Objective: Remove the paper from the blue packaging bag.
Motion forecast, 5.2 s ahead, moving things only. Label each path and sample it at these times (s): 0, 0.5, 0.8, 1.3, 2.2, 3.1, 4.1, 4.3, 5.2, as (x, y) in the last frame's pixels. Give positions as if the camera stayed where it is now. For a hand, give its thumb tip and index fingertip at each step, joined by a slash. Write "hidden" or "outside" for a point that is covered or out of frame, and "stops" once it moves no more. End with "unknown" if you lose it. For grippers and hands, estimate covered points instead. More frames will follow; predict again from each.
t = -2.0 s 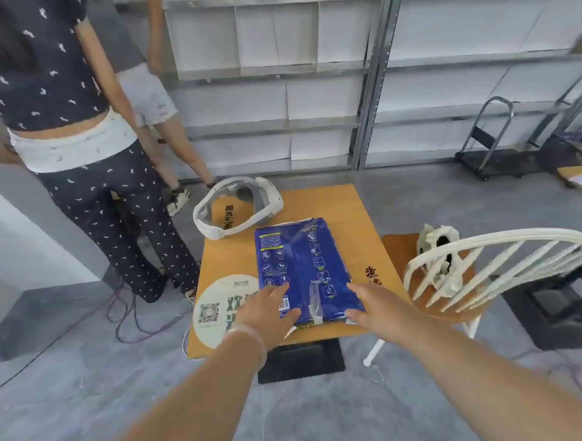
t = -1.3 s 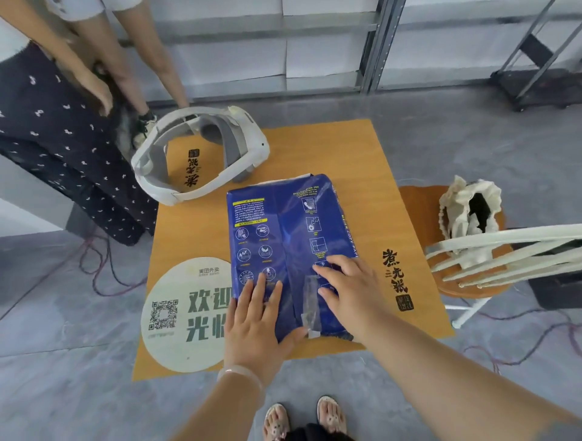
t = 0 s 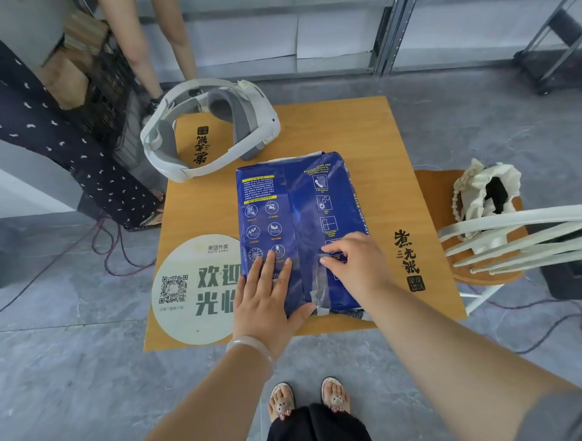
clear tape strip: (320, 284) (320, 284) (321, 283) (318, 299) hidden (331, 354) stops
left hand: (312, 300)/(287, 254) (311, 300)/(287, 253) (312, 300)/(287, 253) (310, 304)/(285, 254) (303, 297)/(290, 258) (287, 301)/(309, 272) (277, 278)/(286, 238) (278, 299)/(282, 259) (281, 323)/(269, 282)
right hand: (319, 255)/(325, 242) (320, 252)/(326, 247) (326, 249)/(329, 249) (322, 311)/(328, 315) (348, 287)/(344, 274) (346, 283)/(320, 253) (361, 289)/(325, 255) (347, 290)/(337, 261) (361, 316)/(353, 287)

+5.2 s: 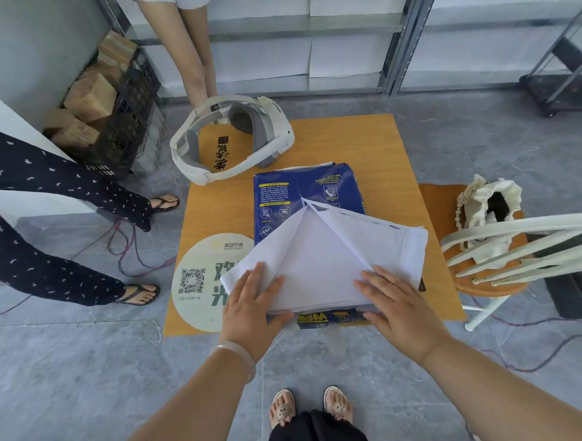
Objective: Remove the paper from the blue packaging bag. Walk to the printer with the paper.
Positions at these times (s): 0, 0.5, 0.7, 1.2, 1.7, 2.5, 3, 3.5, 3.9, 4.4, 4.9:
stack of white paper: (318, 268) (318, 268) (318, 268) (319, 270) (321, 272) (324, 281) (324, 288) (327, 292) (331, 299) (340, 329) (344, 435)
left hand: (291, 313)/(280, 276) (290, 309)/(279, 276) (283, 305)/(274, 289) (274, 290)/(265, 324) (276, 296)/(266, 326) (269, 310)/(270, 332) (269, 316)/(266, 328) (271, 318)/(271, 321) (276, 320)/(278, 320) (283, 332)/(283, 323) (283, 390)/(288, 381)
right hand: (365, 311)/(358, 285) (362, 311)/(358, 280) (369, 300)/(366, 283) (365, 280)/(386, 297) (365, 291)/(378, 304) (372, 302)/(381, 313) (372, 308)/(377, 314) (371, 308)/(370, 312) (371, 307)/(367, 312) (379, 323)/(373, 319) (394, 385)/(385, 389)

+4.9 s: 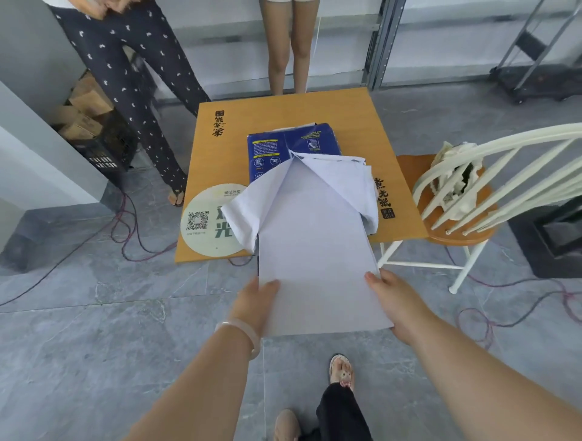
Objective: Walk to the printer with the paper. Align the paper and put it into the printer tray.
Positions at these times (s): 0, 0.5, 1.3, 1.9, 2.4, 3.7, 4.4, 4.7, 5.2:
stack of white paper: (316, 256) (352, 313) hidden hidden hidden hidden hidden hidden hidden
left hand: (277, 279)/(280, 277) (305, 362)/(307, 352) unknown
right hand: (365, 273)/(359, 278) (421, 331)/(411, 338) unknown

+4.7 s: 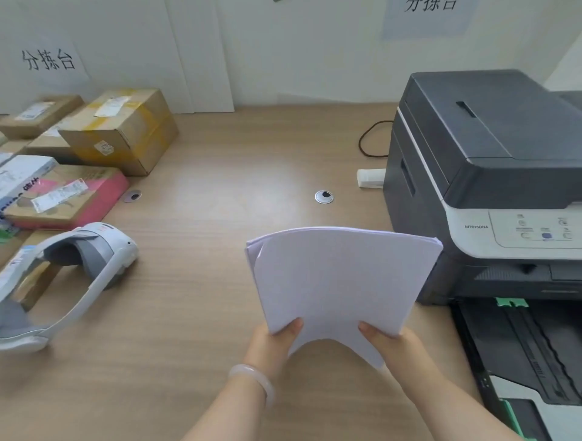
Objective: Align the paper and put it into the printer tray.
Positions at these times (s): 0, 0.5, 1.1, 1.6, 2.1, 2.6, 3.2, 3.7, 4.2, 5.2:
stack of white paper: (338, 289) (292, 257) (339, 329) (345, 300) (341, 282) (318, 249) (355, 294) (356, 297) (362, 273) outside
left hand: (302, 319)/(304, 316) (290, 292)/(297, 290) (221, 305)/(232, 298) (289, 306)/(288, 313) (277, 291)/(278, 298) (279, 290)/(288, 289) (293, 316)/(294, 299) (318, 320)/(323, 324) (327, 295)/(321, 287) outside
right hand: (359, 322)/(358, 317) (375, 285)/(349, 279) (401, 356)/(392, 336) (395, 332)/(391, 324) (395, 307)/(395, 299) (351, 280)/(340, 268) (395, 313)/(385, 301) (388, 340)/(379, 335) (430, 272)/(416, 269) outside

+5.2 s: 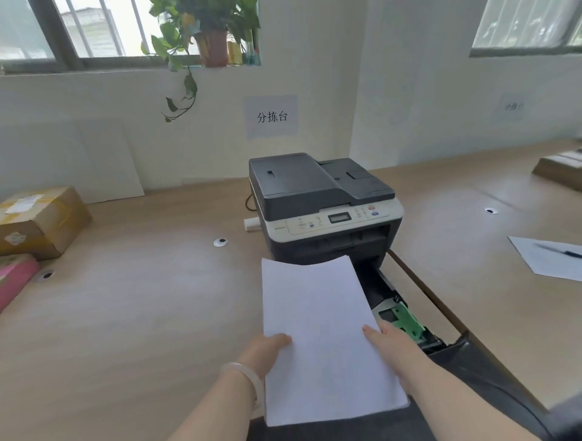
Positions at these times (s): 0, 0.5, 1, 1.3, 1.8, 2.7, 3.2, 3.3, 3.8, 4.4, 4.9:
stack of white paper: (325, 338) (393, 326) (373, 315) (369, 312) (365, 308) stops
black printer paper tray: (400, 318) (400, 318) (400, 318) (400, 318) (400, 318) (361, 339) (360, 339) (360, 339) (362, 334) (347, 307) (337, 294)
left hand: (296, 335)/(292, 338) (371, 324)/(360, 332) (349, 314)/(344, 315) (345, 314)/(340, 315) (344, 309)/(336, 310) (334, 322)/(326, 312) (332, 325)/(326, 313) (333, 325)/(327, 313) (393, 368)/(352, 323) (348, 305)/(301, 279) (314, 283)/(270, 261)
right hand: (362, 326)/(360, 328) (426, 304)/(421, 312) (404, 294)/(401, 297) (400, 295)/(396, 298) (390, 292)/(388, 292) (410, 299)/(404, 296) (409, 308)/(401, 300) (408, 307)/(401, 300) (430, 355)/(397, 306) (385, 297)/(387, 260) (376, 270)/(386, 242)

